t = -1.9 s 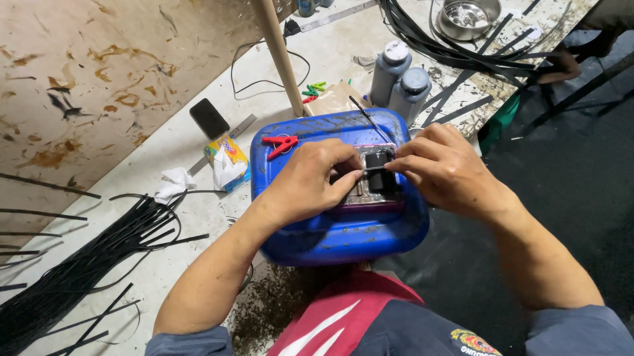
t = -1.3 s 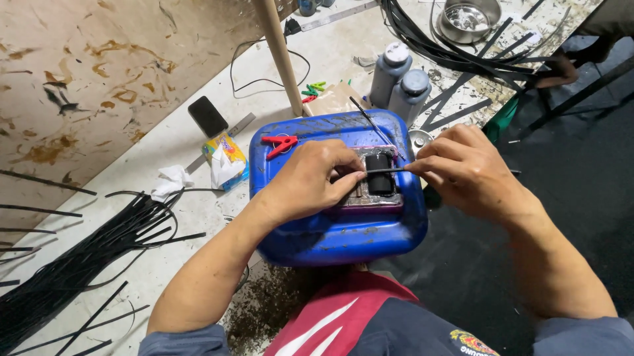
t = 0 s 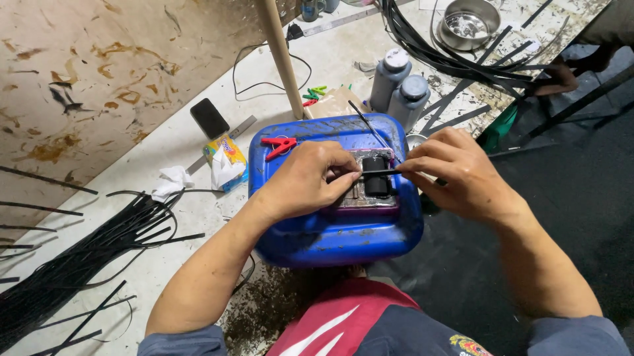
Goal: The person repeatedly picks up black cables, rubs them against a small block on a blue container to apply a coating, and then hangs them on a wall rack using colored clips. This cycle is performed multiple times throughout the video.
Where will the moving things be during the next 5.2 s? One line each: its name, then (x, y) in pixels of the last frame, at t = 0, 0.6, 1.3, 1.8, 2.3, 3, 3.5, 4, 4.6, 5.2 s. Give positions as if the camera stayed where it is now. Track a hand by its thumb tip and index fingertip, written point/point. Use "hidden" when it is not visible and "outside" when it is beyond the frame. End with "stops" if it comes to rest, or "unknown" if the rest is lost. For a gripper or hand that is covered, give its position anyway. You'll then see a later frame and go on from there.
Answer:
long flat black strap: (379, 173) (373, 174) (372, 173) (373, 173) (378, 174) (375, 174) (375, 172) (390, 173) stops
right hand: (402, 172)/(399, 171) (391, 174)/(389, 175) (392, 173)/(389, 175) (388, 173)/(388, 174) (396, 175)/(395, 173) (394, 175)/(391, 176) (395, 175)/(390, 173) (419, 178)/(415, 173) (424, 174)/(425, 176) (424, 176)/(421, 172)

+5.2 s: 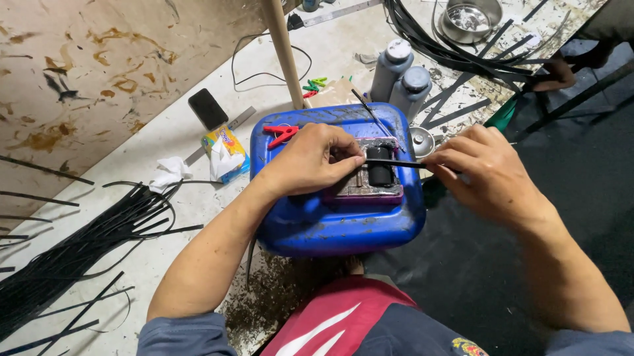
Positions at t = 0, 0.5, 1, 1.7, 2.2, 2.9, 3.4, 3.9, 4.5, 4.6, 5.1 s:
long flat black strap: (396, 162) (397, 163) (392, 162) (395, 162) (383, 161) (417, 164) outside (537, 111) (394, 160) (385, 162) (377, 160)
left hand: (362, 160)/(360, 164) (358, 163)/(361, 162) (359, 165)/(362, 164) (362, 161)/(361, 165) (360, 162)/(363, 164) (364, 161)/(363, 165) (494, 129)/(481, 144) (444, 140)/(434, 151) (344, 169)/(346, 171) (337, 170)/(339, 173) (335, 168)/(336, 167)
right hand: (427, 166)/(424, 161) (426, 166)/(428, 164) (419, 162)/(421, 161) (422, 166)/(422, 157) (397, 161)/(402, 160) (461, 173)/(458, 170) unknown

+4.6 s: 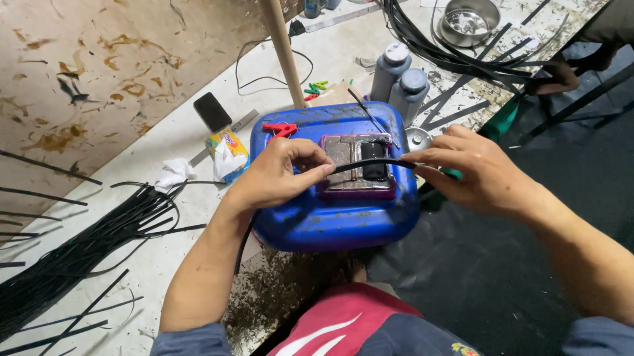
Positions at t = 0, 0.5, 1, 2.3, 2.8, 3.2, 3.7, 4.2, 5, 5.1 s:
long flat black strap: (376, 161) (369, 160) (380, 158) (388, 160) (391, 162) (386, 163) (379, 162) (378, 162) (397, 165) (402, 165)
left hand: (331, 168)/(332, 172) (329, 167)/(330, 167) (346, 163)/(349, 162) (355, 162)/(354, 164) (357, 164)/(354, 166) (357, 165)/(359, 163) (358, 165)/(360, 162) (356, 167)/(359, 161) (369, 168)/(375, 167) (363, 171)/(385, 164)
right hand: (416, 173)/(399, 160) (412, 171)/(394, 160) (408, 165)/(403, 161) (408, 162)/(414, 158) (414, 164)/(426, 162) (402, 161)/(412, 161) (395, 159)/(403, 161) (391, 161)/(400, 160) (409, 160)/(416, 162) (417, 162)/(423, 163)

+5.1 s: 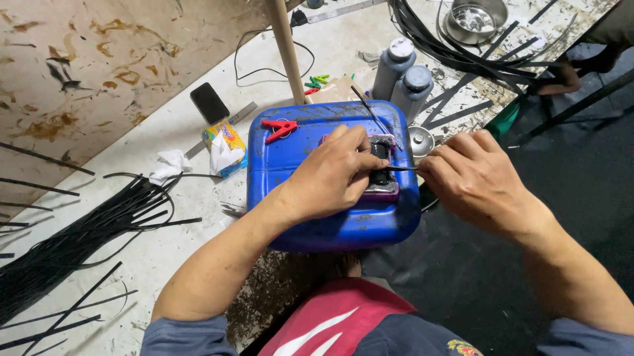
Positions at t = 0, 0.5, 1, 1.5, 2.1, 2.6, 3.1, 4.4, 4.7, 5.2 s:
long flat black strap: (406, 169) (428, 168) (444, 170) (453, 184) (476, 271) outside outside outside outside outside
left hand: (365, 174)/(388, 167) (372, 173)/(409, 167) (368, 177)/(421, 166) (390, 198)/(374, 202) (454, 271)/(448, 288) outside outside outside outside outside
right hand: (421, 166)/(428, 168) (443, 161)/(458, 175) (458, 167)/(468, 172) (470, 189)/(483, 194) (489, 270)/(503, 276) outside outside outside outside outside

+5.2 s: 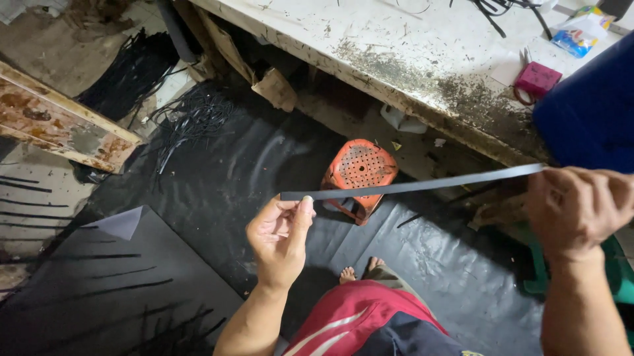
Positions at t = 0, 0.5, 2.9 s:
long flat black strap: (475, 178) (542, 81) hidden
left hand: (307, 203)/(311, 215) (306, 173)/(309, 184) outside
right hand: (549, 163)/(550, 179) (620, 63)/(612, 55) outside

